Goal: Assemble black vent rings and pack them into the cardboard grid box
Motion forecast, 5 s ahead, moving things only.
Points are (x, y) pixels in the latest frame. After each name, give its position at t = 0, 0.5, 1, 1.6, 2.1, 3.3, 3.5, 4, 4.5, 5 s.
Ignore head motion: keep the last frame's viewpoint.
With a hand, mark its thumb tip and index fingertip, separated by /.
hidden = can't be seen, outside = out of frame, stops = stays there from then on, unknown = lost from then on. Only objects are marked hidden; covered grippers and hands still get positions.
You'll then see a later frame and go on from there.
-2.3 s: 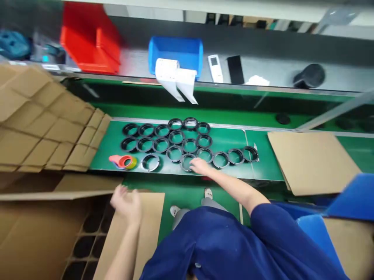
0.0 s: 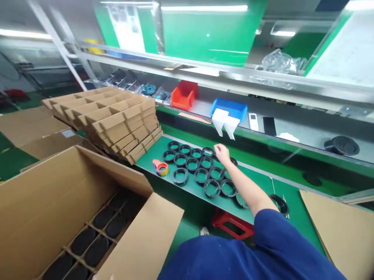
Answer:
white label with bold black text: (219, 119) (219, 119) (220, 117) (220, 117) (212, 124) (217, 126) (219, 126) (219, 126) (224, 138) outside
white label with QR code: (232, 123) (232, 123) (232, 123) (232, 123) (232, 123) (232, 122) (233, 122) (233, 123) (211, 174) (195, 245)
right hand: (214, 147)/(213, 149) (219, 125)/(222, 123) (222, 121)/(223, 118) (220, 124)/(218, 124) (218, 122)/(219, 123) (237, 125)/(237, 125) (237, 124)/(238, 124) (237, 124)/(236, 123) (216, 174)/(215, 175) (204, 244)/(203, 243)

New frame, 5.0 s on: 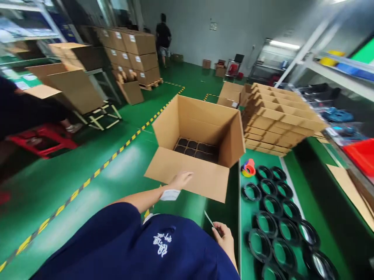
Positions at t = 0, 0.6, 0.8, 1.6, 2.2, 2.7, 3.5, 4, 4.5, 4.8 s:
white label with bold black text: (171, 194) (54, 220) (56, 190) (127, 115) (151, 126) (155, 136) (160, 142) stops
white label with QR code: (209, 219) (110, 175) (110, 158) (149, 128) (153, 138) (160, 145) (163, 146) stops
left hand: (193, 179)/(196, 178) (81, 183)/(87, 184) (84, 164)/(88, 164) (143, 119)/(145, 122) (156, 135)/(158, 137) (162, 142)/(162, 143) (167, 143)/(166, 143) (167, 143)/(167, 143) (168, 143)/(169, 140) (167, 141)/(168, 138)
right hand: (214, 229)/(212, 229) (116, 174)/(113, 174) (115, 160)/(112, 160) (150, 129)/(151, 130) (150, 138)/(151, 142) (157, 147)/(158, 151) (159, 148)/(158, 152) (160, 147)/(159, 152) (162, 151)/(158, 155) (156, 144)/(158, 145)

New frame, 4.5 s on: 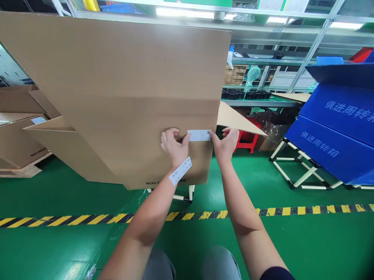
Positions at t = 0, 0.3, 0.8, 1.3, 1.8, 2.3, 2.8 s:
white label with bold black text: (180, 170) (176, 177) (196, 154) (198, 152) (199, 147) stops
left hand: (188, 134)/(180, 133) (183, 136)/(176, 137) (176, 143)/(182, 148) (189, 150)/(187, 150) (188, 146)/(182, 145) stops
right hand: (211, 130)/(223, 132) (196, 157)/(196, 157) (205, 153)/(207, 154) (207, 148)/(212, 143) (209, 142)/(217, 143) stops

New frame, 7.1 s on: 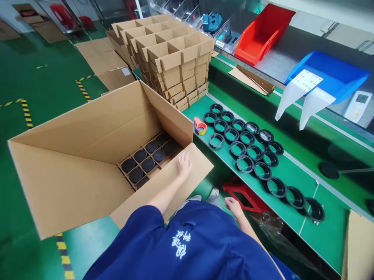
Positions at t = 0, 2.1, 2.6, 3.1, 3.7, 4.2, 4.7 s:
white label backing strip: (286, 101) (286, 101) (286, 101) (286, 101) (278, 103) (278, 102) (279, 106)
left hand: (190, 162)/(189, 153) (190, 150)/(184, 150) (218, 159)/(216, 148) (262, 152)/(270, 149) (287, 88)/(282, 90) (282, 86)/(281, 89) (288, 94)/(286, 96)

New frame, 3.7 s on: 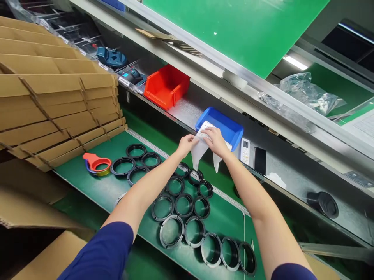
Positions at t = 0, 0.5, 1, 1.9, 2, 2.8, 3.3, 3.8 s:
white label backing strip: (198, 152) (198, 151) (200, 154) (213, 162) (210, 163) (201, 170) (206, 167) (205, 168)
left hand: (200, 140)/(197, 141) (196, 138)/(196, 140) (203, 145)/(201, 147) (223, 153)/(217, 150) (220, 154)/(214, 146) (215, 149)/(210, 150) (212, 148)/(211, 151) (215, 154)/(213, 154)
right hand: (204, 139)/(200, 136) (195, 133)/(195, 135) (194, 137)/(195, 135) (226, 138)/(224, 140) (222, 141)/(221, 142) (212, 142)/(213, 139) (211, 144)/(211, 146) (210, 144)/(211, 145)

